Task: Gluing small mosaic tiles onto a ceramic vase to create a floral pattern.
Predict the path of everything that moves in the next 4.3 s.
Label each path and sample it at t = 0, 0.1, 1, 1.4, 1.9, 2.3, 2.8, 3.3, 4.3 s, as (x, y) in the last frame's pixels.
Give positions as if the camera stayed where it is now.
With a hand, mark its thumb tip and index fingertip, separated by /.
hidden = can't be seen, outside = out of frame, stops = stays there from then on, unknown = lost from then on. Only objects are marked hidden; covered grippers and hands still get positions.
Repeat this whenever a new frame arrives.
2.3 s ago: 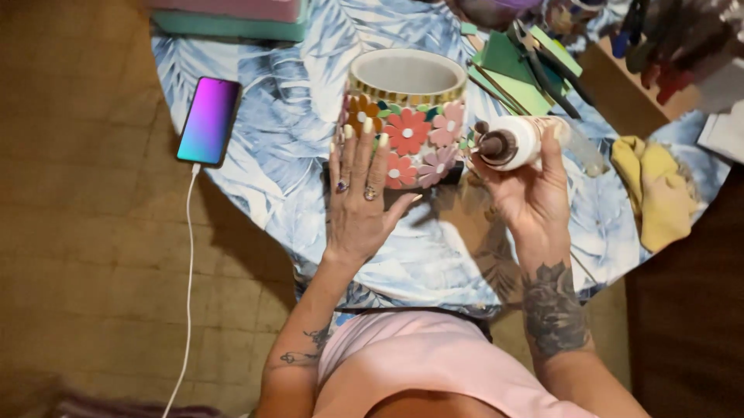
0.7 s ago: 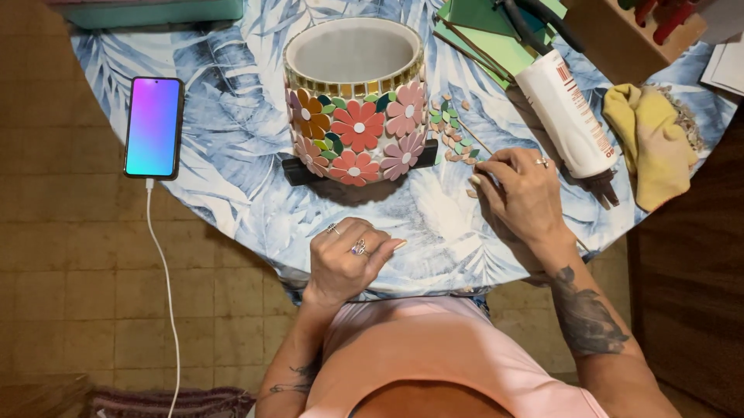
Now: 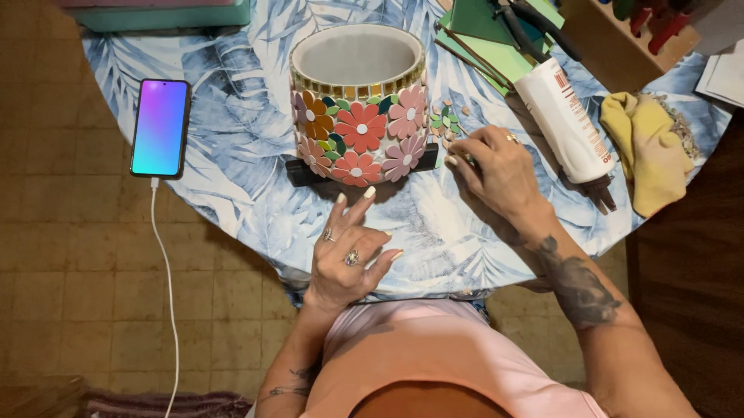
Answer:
pale green leaf-shaped tile: hidden hidden hidden (441, 168) (420, 226) (403, 232) (385, 214) (374, 168) (357, 176)
left hand: (399, 249)/(386, 243) (396, 257)/(384, 250) (388, 267)/(386, 256) (403, 251)/(402, 245) (416, 233)/(410, 222) (391, 234)/(395, 239) (371, 226)/(375, 230) (340, 220)/(342, 215) (354, 221)/(348, 200)
right hand: (456, 158)/(457, 150) (449, 154)/(450, 145) (450, 147)/(450, 141) (451, 172)/(441, 161) (426, 227)/(417, 217) (410, 235)/(404, 234) (391, 217)/(389, 219) (380, 170)/(380, 170) (364, 184)/(374, 177)

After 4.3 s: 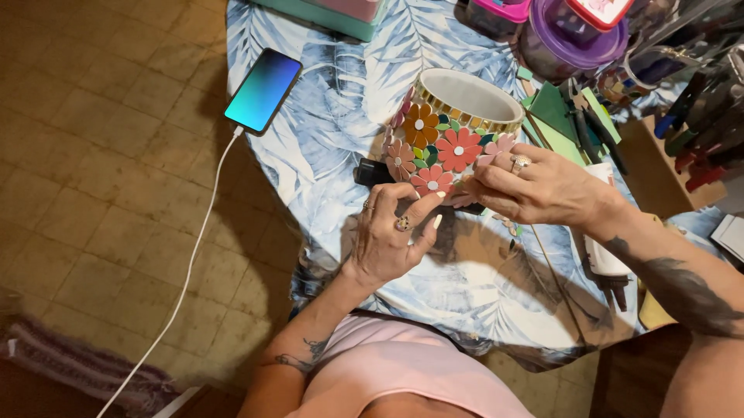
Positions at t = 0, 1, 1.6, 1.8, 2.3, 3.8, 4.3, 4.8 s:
left hand: (436, 218)/(439, 197) (436, 216)/(445, 197) (434, 214)/(442, 195) (437, 214)/(444, 195) (437, 214)/(447, 194) (441, 213)/(456, 190) stops
right hand: (472, 185)/(475, 185) (475, 186)/(474, 186) (481, 208)/(480, 192) (462, 214)/(465, 188) (468, 216)/(479, 177) (474, 184)/(475, 183) stops

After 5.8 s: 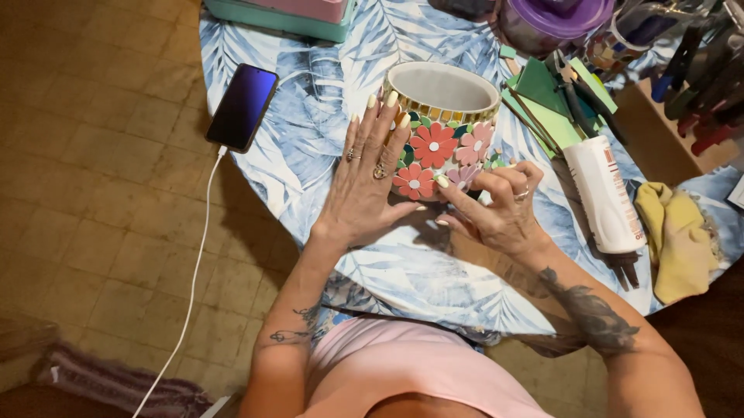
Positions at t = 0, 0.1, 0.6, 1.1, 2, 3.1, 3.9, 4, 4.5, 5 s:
left hand: (427, 204)/(410, 122) (432, 210)/(412, 128) (434, 192)/(411, 118) (434, 185)/(411, 113) (431, 189)/(409, 113) (432, 187)/(411, 113) (427, 191)/(410, 114) (428, 191)/(409, 114) stops
right hand: (443, 218)/(445, 185) (446, 218)/(448, 186) (452, 206)/(455, 182) (455, 188)/(457, 176) (452, 178)/(449, 176) (449, 177)/(450, 176) (444, 204)/(443, 186) (443, 207)/(445, 186) (440, 199)/(447, 180) (443, 201)/(445, 185)

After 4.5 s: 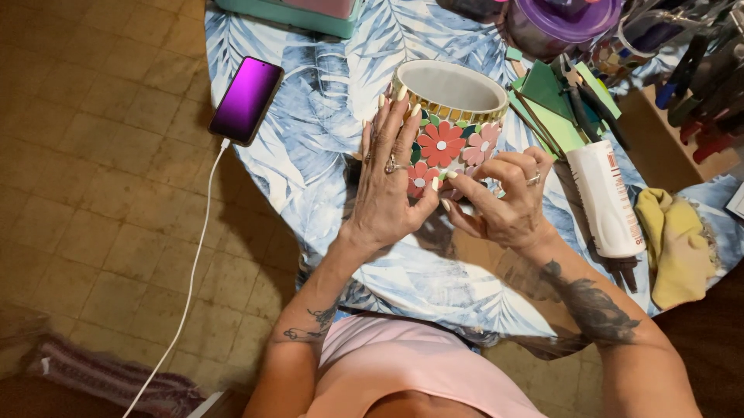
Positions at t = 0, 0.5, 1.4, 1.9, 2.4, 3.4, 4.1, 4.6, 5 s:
left hand: (434, 184)/(418, 112) (432, 184)/(419, 113) (420, 212)/(403, 164) (420, 224)/(412, 196) (419, 223)/(411, 194) (418, 219)/(407, 188) stops
right hand: (447, 198)/(454, 179) (450, 200)/(451, 184) (567, 168)/(586, 148) (533, 183)/(535, 173) (523, 187)/(523, 180) (541, 179)/(538, 167) (541, 184)/(539, 177) (510, 209)/(519, 198) (506, 208)/(513, 204)

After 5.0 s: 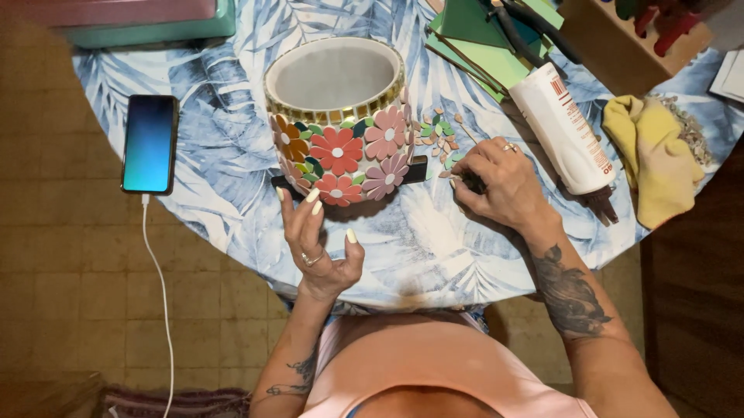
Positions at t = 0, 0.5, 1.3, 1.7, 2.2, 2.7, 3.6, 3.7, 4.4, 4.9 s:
lime green leaf-shaped tile: hidden hidden (459, 179) (451, 202) (430, 233) (428, 260) (348, 196) (345, 194) (340, 191) (336, 191)
left hand: (348, 232)/(321, 209) (361, 273)/(341, 255) (387, 287)/(384, 263) (403, 273)/(413, 248) (421, 261)/(419, 239) (428, 268)/(433, 268) (323, 252)/(315, 232) (322, 245)/(310, 226) (332, 233)/(319, 213) (333, 231)/(319, 212)
right hand: (454, 179)/(459, 172) (448, 187)/(453, 179) (471, 184)/(463, 178) (462, 201)/(459, 194) (440, 230)/(443, 220) (434, 264)/(434, 263) (364, 193)/(355, 198) (358, 194)/(353, 196) (351, 189)/(351, 193) (345, 191)/(346, 194)

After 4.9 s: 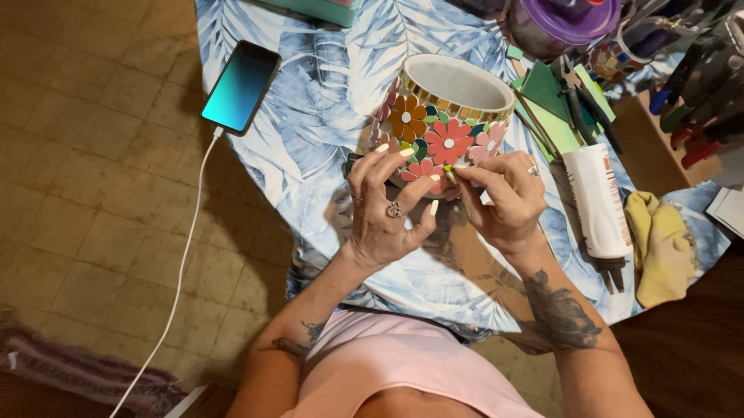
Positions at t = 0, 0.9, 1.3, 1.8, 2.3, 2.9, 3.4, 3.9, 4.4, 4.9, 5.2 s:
lime green leaf-shaped tile: (449, 168) (451, 168) (449, 169) (450, 168) (450, 168) (450, 167) (465, 167) (467, 167) (459, 167) stops
left hand: (432, 202)/(432, 180) (441, 200)/(442, 172) (442, 199)/(443, 173) (443, 200)/(442, 177) (422, 165)/(421, 117) (428, 133)/(436, 92) (438, 158)/(428, 101) (437, 219)/(454, 176) (437, 217)/(456, 174) (437, 215)/(457, 180) (440, 210)/(462, 177)
right hand: (458, 170)/(460, 172) (461, 174)/(467, 172) (461, 172)/(464, 173) (463, 175)/(462, 178) (458, 195)/(459, 179) (446, 204)/(453, 173) (461, 218)/(463, 214) (466, 202)/(471, 179) (466, 195)/(470, 178) (476, 215)/(483, 195) (490, 214)/(502, 194)

